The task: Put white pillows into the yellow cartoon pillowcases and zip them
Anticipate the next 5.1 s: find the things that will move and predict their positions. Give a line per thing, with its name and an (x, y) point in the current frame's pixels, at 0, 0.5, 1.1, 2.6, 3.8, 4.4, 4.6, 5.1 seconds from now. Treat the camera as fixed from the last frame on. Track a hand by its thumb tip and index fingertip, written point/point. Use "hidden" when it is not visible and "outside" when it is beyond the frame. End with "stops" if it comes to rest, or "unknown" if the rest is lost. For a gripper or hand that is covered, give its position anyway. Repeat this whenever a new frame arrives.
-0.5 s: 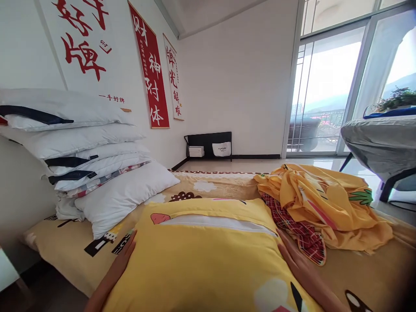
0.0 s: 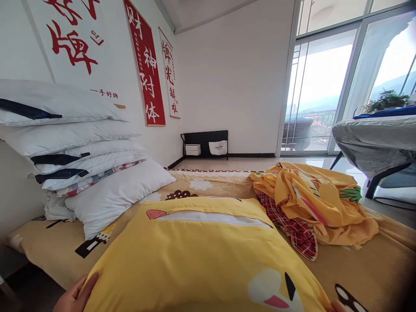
pillow in yellow cartoon pillowcase: (202, 260) (202, 258) (199, 263) (198, 248) (205, 252) stops
left hand: (93, 277)/(94, 281) (135, 227)/(139, 216) (159, 225)/(158, 214) (269, 239)/(267, 238) (270, 231)/(265, 234) (270, 229)/(268, 231) (270, 229)/(269, 231) unknown

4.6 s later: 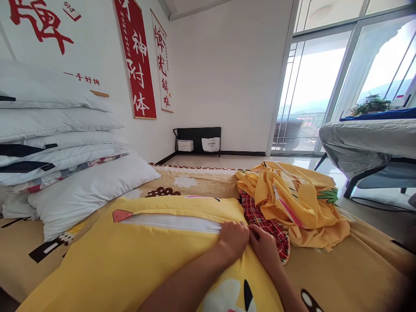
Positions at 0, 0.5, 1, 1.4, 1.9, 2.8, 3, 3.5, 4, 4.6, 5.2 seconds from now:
right hand: (246, 226)/(243, 232) (245, 234)/(240, 231) (244, 233)/(239, 233) (244, 230)/(242, 232) (240, 231)/(244, 240) (247, 231)/(250, 235) (249, 230)/(249, 234) (249, 229)/(247, 232) (249, 229)/(248, 232) (248, 229)/(248, 233) (244, 227)/(246, 235)

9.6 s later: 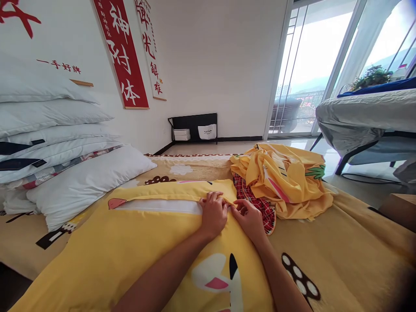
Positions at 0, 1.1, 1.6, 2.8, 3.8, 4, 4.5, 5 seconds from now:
pillow in yellow cartoon pillowcase: (162, 244) (165, 241) (164, 238) (167, 238) (172, 236) stops
left hand: (226, 204)/(228, 207) (232, 203)/(232, 208) (232, 204)/(235, 203) (217, 201)/(215, 207) stops
right hand: (233, 206)/(233, 205) (234, 205)/(232, 208) (235, 205)/(233, 209) (239, 206)/(237, 209) (225, 201)/(225, 207) (226, 200)/(225, 204) (224, 203)/(221, 203) (224, 201)/(223, 206)

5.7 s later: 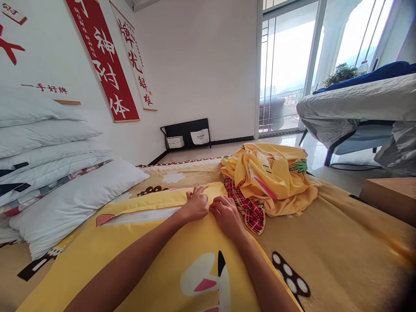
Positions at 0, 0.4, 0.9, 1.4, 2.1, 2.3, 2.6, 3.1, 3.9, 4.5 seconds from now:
pillow in yellow cartoon pillowcase: (158, 250) (153, 254) (148, 254) (148, 254) (146, 256) (146, 255) (148, 256) (148, 254) (145, 251) (147, 245)
left hand: (205, 202)/(207, 210) (205, 206)/(205, 211) (205, 207)/(205, 209) (203, 210)/(206, 212) (202, 210)/(203, 211) (202, 210)/(204, 211) (201, 210)/(203, 212) (212, 206)/(211, 203) (205, 201)/(206, 208) (204, 205)/(205, 210)

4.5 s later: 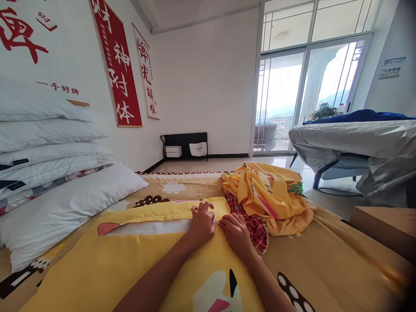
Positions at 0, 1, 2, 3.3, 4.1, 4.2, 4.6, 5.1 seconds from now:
pillow in yellow cartoon pillowcase: (156, 258) (147, 284) outside outside outside outside outside outside
left hand: (213, 218)/(215, 223) (215, 225)/(211, 238) outside outside (219, 309)/outside (222, 305)/(231, 310) (224, 310)/outside (223, 311)/outside
right hand: (221, 221)/(217, 224) (220, 231)/(219, 231) outside outside outside outside outside outside

